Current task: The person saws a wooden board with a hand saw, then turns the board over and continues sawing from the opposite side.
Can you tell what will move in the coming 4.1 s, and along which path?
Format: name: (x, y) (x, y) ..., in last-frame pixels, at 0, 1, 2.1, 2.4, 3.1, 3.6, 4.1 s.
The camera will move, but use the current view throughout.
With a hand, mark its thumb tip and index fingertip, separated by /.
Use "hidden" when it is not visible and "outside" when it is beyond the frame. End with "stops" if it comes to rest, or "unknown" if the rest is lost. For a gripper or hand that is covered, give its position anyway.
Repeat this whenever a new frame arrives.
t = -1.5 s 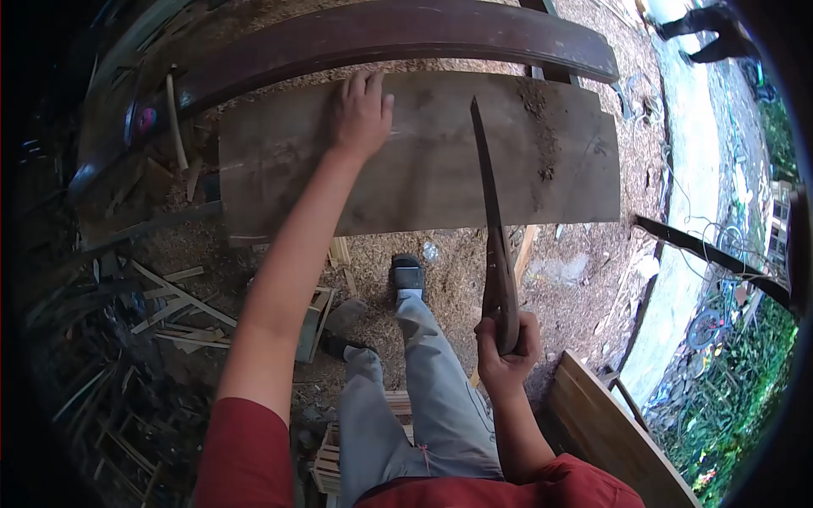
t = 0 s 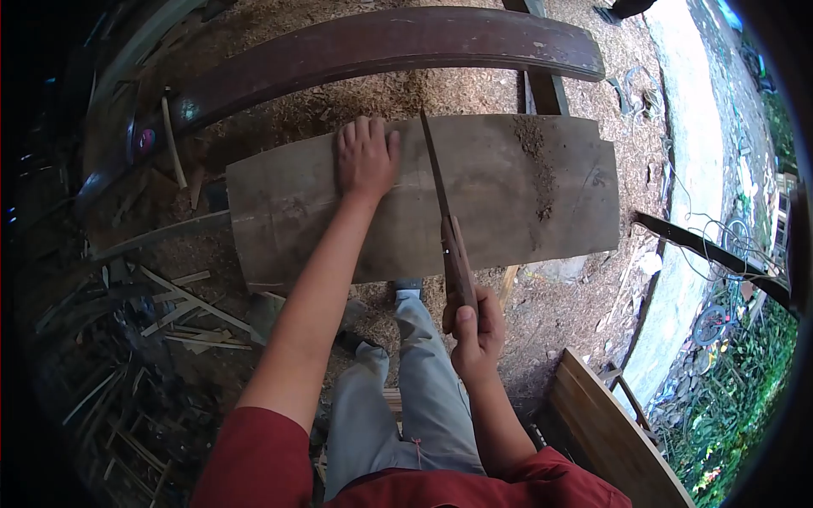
hand saw with wooden handle: (448, 222) (437, 232) (459, 197) (452, 185) (425, 179) stops
wide brown wooden board: (429, 197) (407, 200) (429, 194) (428, 191) (425, 182) stops
left hand: (395, 134)/(381, 122) (384, 144)/(364, 119) (393, 135)/(378, 116) (395, 135)/(379, 115) (401, 138)/(400, 111) (404, 139)/(402, 113) (399, 138)/(394, 111)
right hand: (455, 306)/(451, 296) (465, 298)/(452, 302) (463, 278)/(464, 280) (455, 261)/(469, 227) (432, 258)/(448, 209) (431, 255)/(448, 207) (430, 247)/(447, 197)

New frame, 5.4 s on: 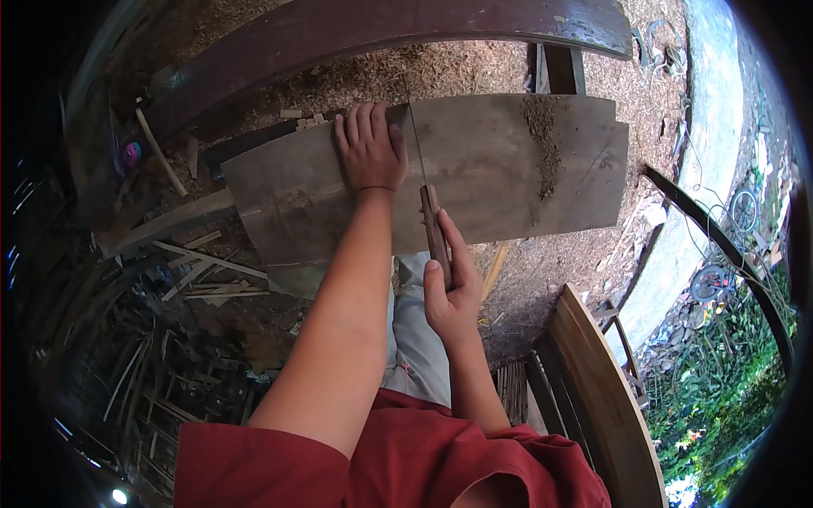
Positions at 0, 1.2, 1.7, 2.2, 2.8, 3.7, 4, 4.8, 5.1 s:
hand saw with wooden handle: (426, 187) (416, 153) (421, 157) (427, 176) (437, 199) (433, 196) (423, 149) (418, 130) (434, 187)
right hand: (433, 261)/(449, 211) (421, 222)/(435, 174) (422, 232)/(429, 184) (431, 254)/(442, 205) (441, 273)/(447, 225) (434, 269)/(443, 220) (426, 221)/(437, 173) (423, 190)/(429, 145) (439, 260)/(443, 210)

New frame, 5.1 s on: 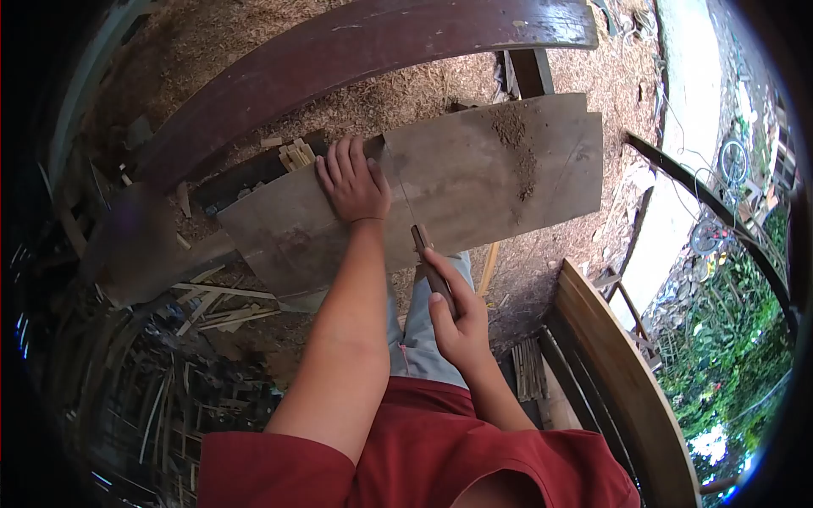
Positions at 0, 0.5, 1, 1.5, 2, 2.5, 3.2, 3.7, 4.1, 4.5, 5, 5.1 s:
hand saw with wooden handle: (415, 226) (413, 214) (408, 213) (403, 196) (400, 187) (397, 171) (415, 226) (417, 231) (401, 193) (396, 166) (396, 165) (411, 216)
right hand: (429, 289)/(427, 246) (428, 282)/(425, 237) (432, 275)/(426, 231) (420, 253)/(418, 212) (413, 241)/(412, 199) (409, 232)/(407, 190) (429, 285)/(428, 245) (434, 298)/(433, 257) (415, 253)/(416, 211) (405, 219)/(406, 180) (409, 228)/(408, 187) (426, 279)/(426, 239)

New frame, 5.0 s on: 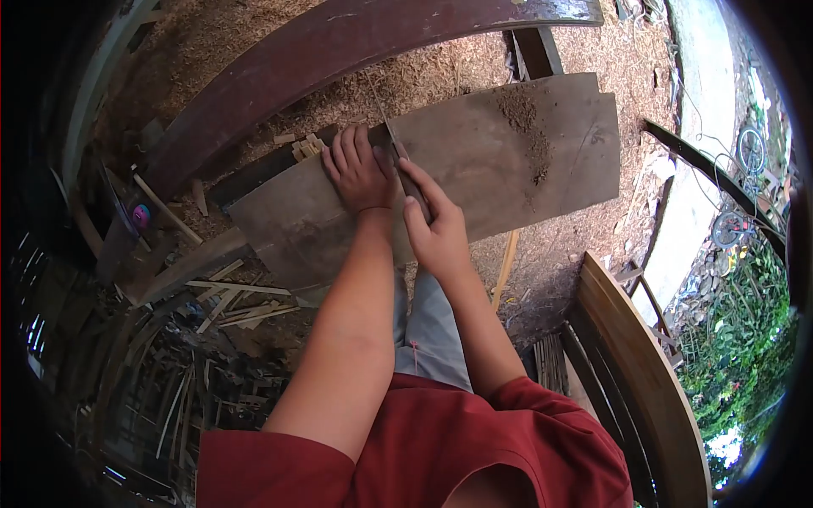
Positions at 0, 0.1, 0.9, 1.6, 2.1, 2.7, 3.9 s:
hand saw with wooden handle: (396, 149) (414, 201) (399, 147) (419, 207) (430, 227) (423, 205) (412, 185)
right hand: (413, 214)/(410, 171) (432, 267)/(430, 224) (415, 195)/(408, 167) (435, 259)/(437, 219) (452, 286)/(451, 248) (445, 258)/(444, 219) (430, 233)/(425, 199)

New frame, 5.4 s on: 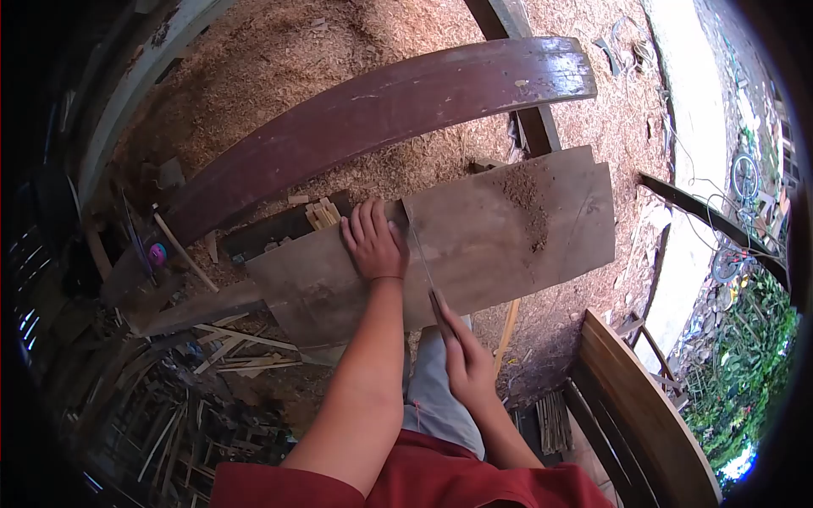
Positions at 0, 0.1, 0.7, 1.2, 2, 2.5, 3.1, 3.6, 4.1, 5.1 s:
hand saw with wooden handle: (432, 290) (437, 302) (418, 250) (416, 246) (440, 309) (434, 292) (416, 234) (420, 246) (418, 239) (423, 253)
right hand: (453, 338)/(448, 305) (456, 349)/(449, 316) (432, 290)/(432, 260) (428, 287)/(429, 255) (455, 362)/(455, 329) (451, 349)/(452, 316) (428, 284)/(432, 252) (427, 288)/(431, 254) (425, 280)/(430, 248) (431, 298)/(434, 266)

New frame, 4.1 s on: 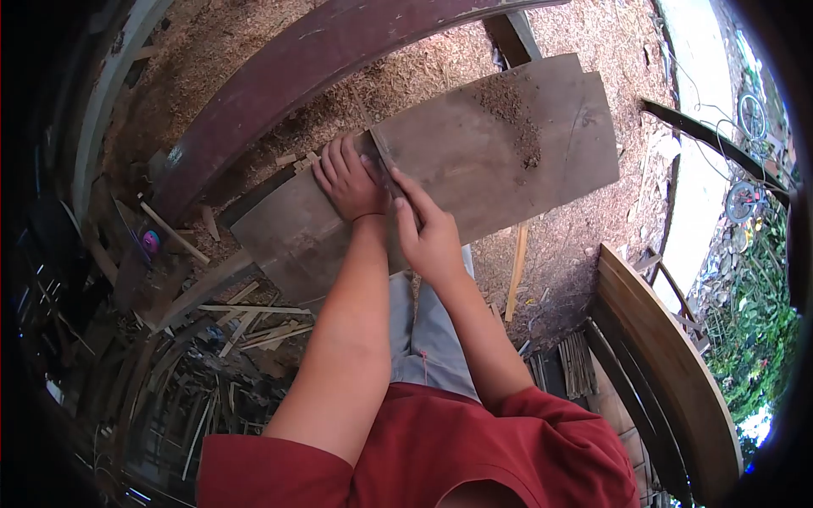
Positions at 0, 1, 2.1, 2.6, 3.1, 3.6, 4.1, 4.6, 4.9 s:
hand saw with wooden handle: (385, 163) (393, 177) (426, 237) (420, 223) (423, 232) (421, 228) (425, 231) (421, 224) (405, 191)
right hand: (399, 207)/(400, 171) (408, 226)/(408, 189) (442, 292)/(442, 254) (440, 278)/(438, 241) (440, 281)/(438, 244) (444, 291)/(443, 254) (448, 294)/(445, 256) (440, 288)/(440, 250) (422, 251)/(424, 214)

